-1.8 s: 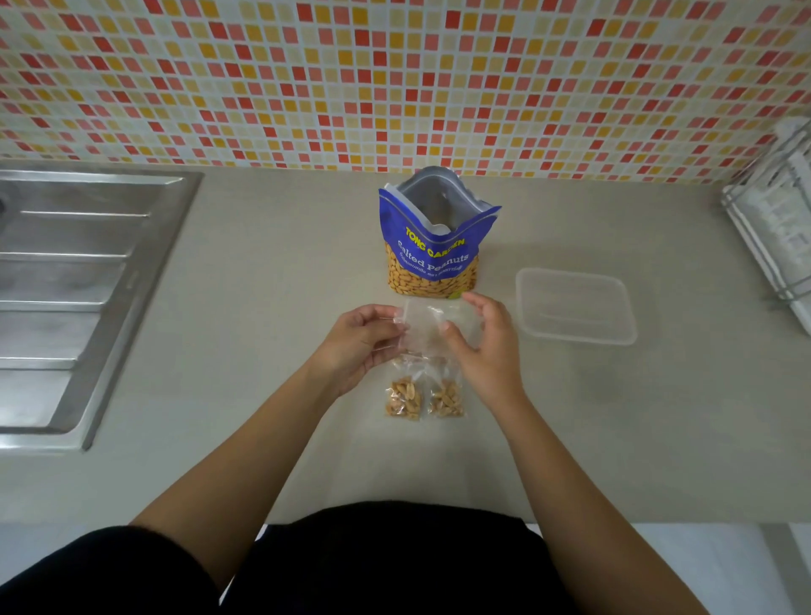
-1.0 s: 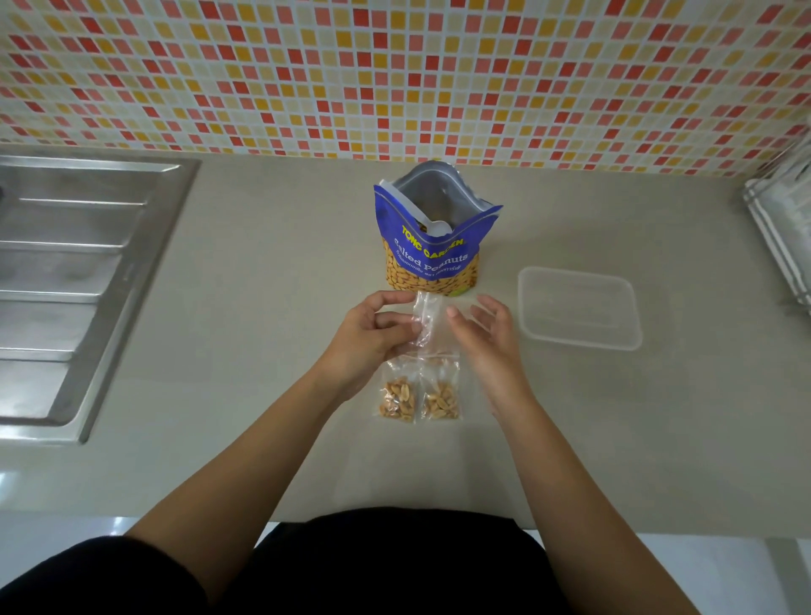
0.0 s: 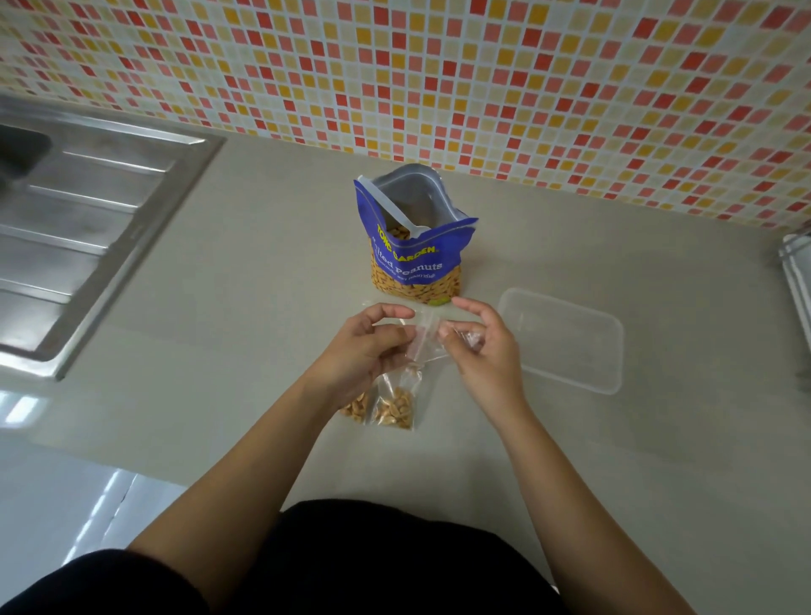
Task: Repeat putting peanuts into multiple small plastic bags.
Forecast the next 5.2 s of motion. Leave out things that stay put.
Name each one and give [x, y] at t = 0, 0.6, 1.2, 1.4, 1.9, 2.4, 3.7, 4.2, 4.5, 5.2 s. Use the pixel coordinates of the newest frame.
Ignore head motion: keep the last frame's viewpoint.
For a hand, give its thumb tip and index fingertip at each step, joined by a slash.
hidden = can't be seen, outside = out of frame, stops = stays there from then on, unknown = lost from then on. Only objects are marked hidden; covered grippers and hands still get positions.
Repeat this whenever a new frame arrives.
white plastic spoon: [393, 211] [393, 211] [393, 211] [393, 211] [393, 211] [393, 211] hidden [397, 201] [383, 200] [365, 160]
small clear zip bag: [431, 340] [419, 335] [420, 335] [421, 336] [419, 321] [426, 324] [457, 295] [461, 293] [458, 274] [450, 219]
left hand: [414, 332]/[414, 315] [404, 327]/[385, 320] [395, 321]/[386, 302] [386, 329]/[395, 316] [398, 318]/[398, 314] [408, 304]/[391, 292] [389, 185]/[382, 186] [386, 171]/[388, 181] [354, 166]/[353, 179] [323, 121]/[323, 127]
right hand: [440, 326]/[451, 301] [421, 329]/[444, 299] [428, 333]/[445, 302] [449, 327]/[468, 302] [413, 362]/[436, 295] [400, 343]/[427, 301] [418, 302]/[454, 272] [422, 298]/[459, 267] [418, 277]/[457, 245] [409, 221]/[456, 189]

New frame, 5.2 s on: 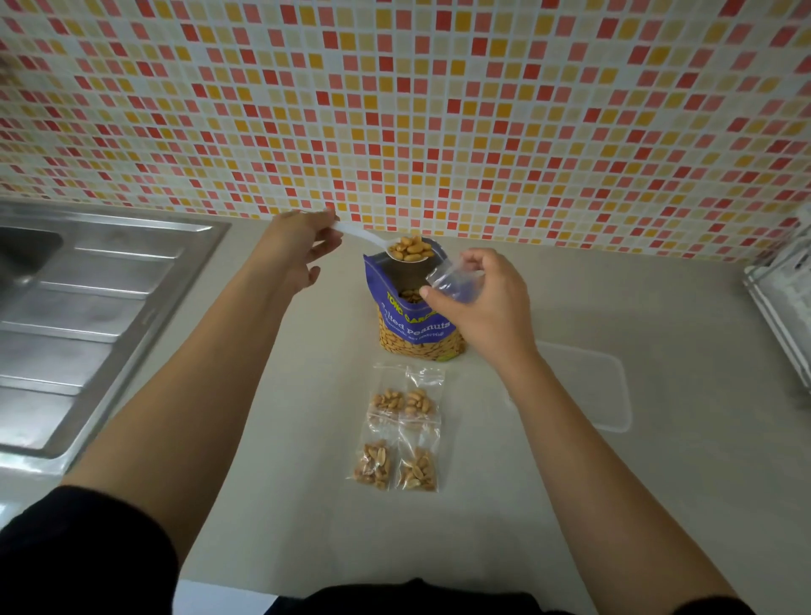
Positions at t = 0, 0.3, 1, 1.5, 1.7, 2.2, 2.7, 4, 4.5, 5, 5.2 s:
white plastic spoon: [375, 238] [378, 225] [398, 154] [417, 252] [421, 277] [405, 263] [373, 258] [390, 235] [385, 247] [381, 258] [381, 258]
small clear zip bag: [456, 283] [441, 266] [451, 257] [480, 280] [482, 282] [490, 285] [470, 280] [472, 278] [488, 282] [453, 348] [458, 417]
left hand: [336, 210]/[336, 215] [346, 190]/[345, 194] [394, 93]/[391, 109] [416, 259]/[403, 267] [422, 254]/[412, 269] [381, 228]/[384, 236] [338, 227]/[341, 237] [394, 194]/[383, 203] [381, 270]/[392, 246] [434, 385]/[438, 391] [431, 447]/[435, 450]
right hand: [420, 288]/[457, 257] [409, 276]/[445, 244] [420, 254]/[455, 234] [456, 274]/[484, 256] [457, 277]/[480, 262] [463, 276]/[489, 260] [440, 275]/[474, 253] [441, 265]/[477, 246] [472, 245]/[508, 238] [467, 332]/[477, 326] [469, 395]/[477, 394]

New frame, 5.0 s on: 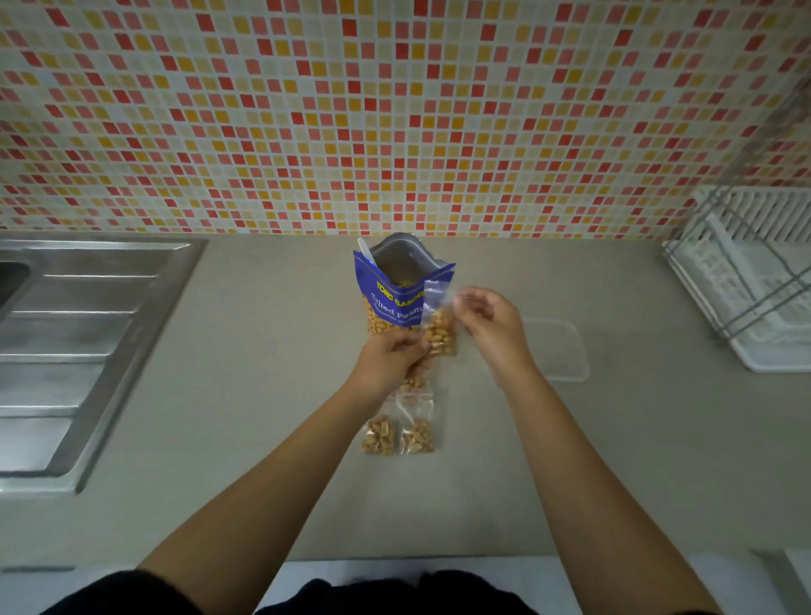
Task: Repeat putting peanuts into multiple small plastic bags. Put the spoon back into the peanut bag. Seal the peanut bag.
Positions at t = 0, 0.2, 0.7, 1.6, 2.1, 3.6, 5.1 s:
white plastic spoon: [367, 252] [367, 252] [367, 252] [388, 264] [397, 262] [346, 390] [341, 404]
small clear zip bag: [438, 323] [447, 387] [454, 420] stops
left hand: [427, 353]/[433, 357] [429, 411]/[433, 411] [439, 419]/[429, 419] [397, 246]/[370, 241] [406, 235]/[383, 227] [328, 430]/[324, 447] [365, 274]/[371, 261]
right hand: [450, 306]/[457, 301] [456, 364]/[462, 363] [461, 394]/[469, 391] [480, 416]/[479, 394] [479, 415]/[478, 392] [478, 416]/[478, 395] [433, 300]/[431, 275]

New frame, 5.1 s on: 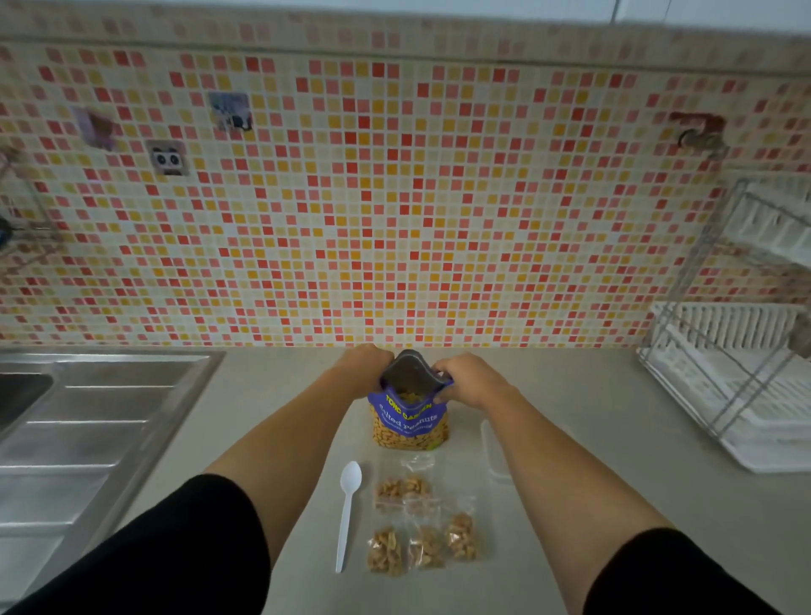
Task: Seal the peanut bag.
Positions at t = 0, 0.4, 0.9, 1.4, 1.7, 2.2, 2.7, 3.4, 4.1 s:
blue salted peanut pouch: [411, 407] [408, 410] [411, 411] [416, 409] [413, 406] [408, 407] [408, 408] [405, 343] [404, 334]
left hand: [375, 378]/[380, 367] [360, 376]/[364, 372] [409, 374]/[407, 370] [441, 367]/[438, 367] [414, 364]/[409, 360] [371, 362]/[363, 362] [369, 371]/[368, 372] [372, 310]/[369, 311] [373, 312]/[359, 305]
right hand: [437, 402]/[433, 379] [447, 383]/[451, 382] [450, 380]/[451, 380] [454, 378]/[455, 377] [454, 375]/[456, 375] [451, 374]/[456, 373] [441, 381]/[446, 378] [432, 317]/[435, 316] [435, 309]/[446, 312]

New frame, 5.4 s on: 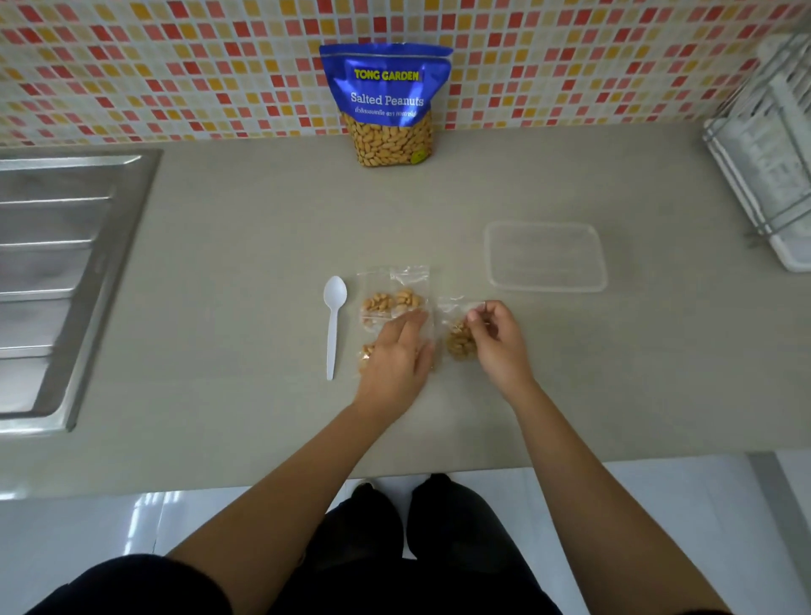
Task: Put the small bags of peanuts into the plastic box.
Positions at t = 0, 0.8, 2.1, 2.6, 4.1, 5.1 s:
small clear zip bag: [460, 331] [480, 354] [508, 359] stops
small clear zip bag of peanuts: [427, 347] [427, 347] [427, 347] [418, 349] [421, 390] [444, 353]
left hand: [430, 340]/[422, 315] [470, 322]/[472, 319] [498, 344]/[487, 349] [392, 335]/[387, 317] [394, 390]/[385, 373] [441, 319]/[434, 323]
right hand: [470, 312]/[470, 317] [491, 319]/[492, 317] [519, 327]/[522, 329] [433, 320]/[446, 317] [435, 330]/[430, 329] [452, 318]/[451, 320]

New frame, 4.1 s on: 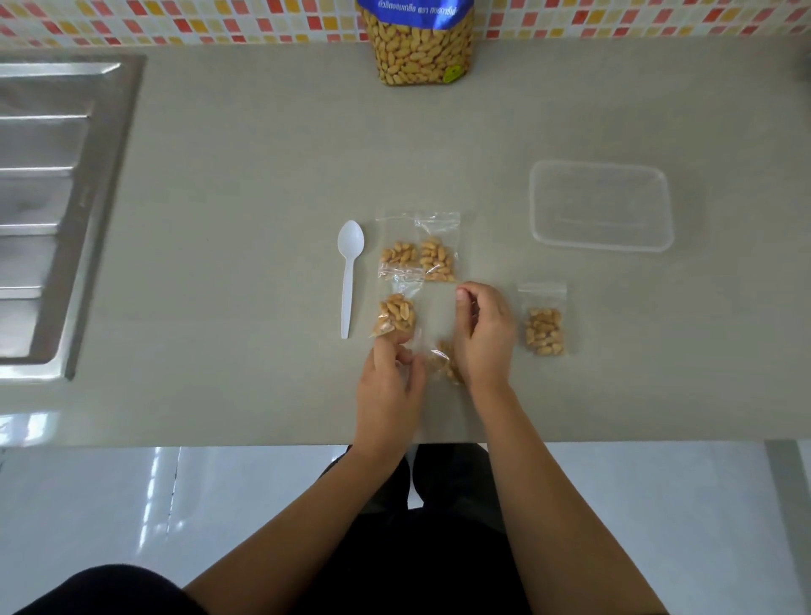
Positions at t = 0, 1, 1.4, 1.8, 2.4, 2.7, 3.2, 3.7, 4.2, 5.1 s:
small clear zip bag of peanuts: [445, 354] [480, 319] [496, 311] [506, 326] [507, 326] [509, 320] [512, 326] [517, 333] stops
small clear zip bag of peanuts: [397, 308] [397, 308] [397, 308] [397, 308] [397, 308] [397, 308] [397, 308] [379, 315] [410, 318] [446, 324]
left hand: [417, 355]/[407, 336] [478, 280]/[468, 283] [472, 276]/[451, 282] [472, 339]/[465, 314] [499, 350]/[491, 322] [512, 359]/[510, 331] [414, 334]/[397, 300] [397, 336]/[388, 305] [412, 295]/[406, 289] [440, 266]/[433, 272]
right hand: [466, 289]/[458, 287] [490, 279]/[490, 282] [517, 271]/[517, 276] [524, 282]/[523, 290] [550, 303]/[544, 281] [550, 338]/[541, 303] [472, 299]/[467, 279] [404, 282]/[404, 282] [436, 262]/[433, 265] [477, 268]/[471, 271]

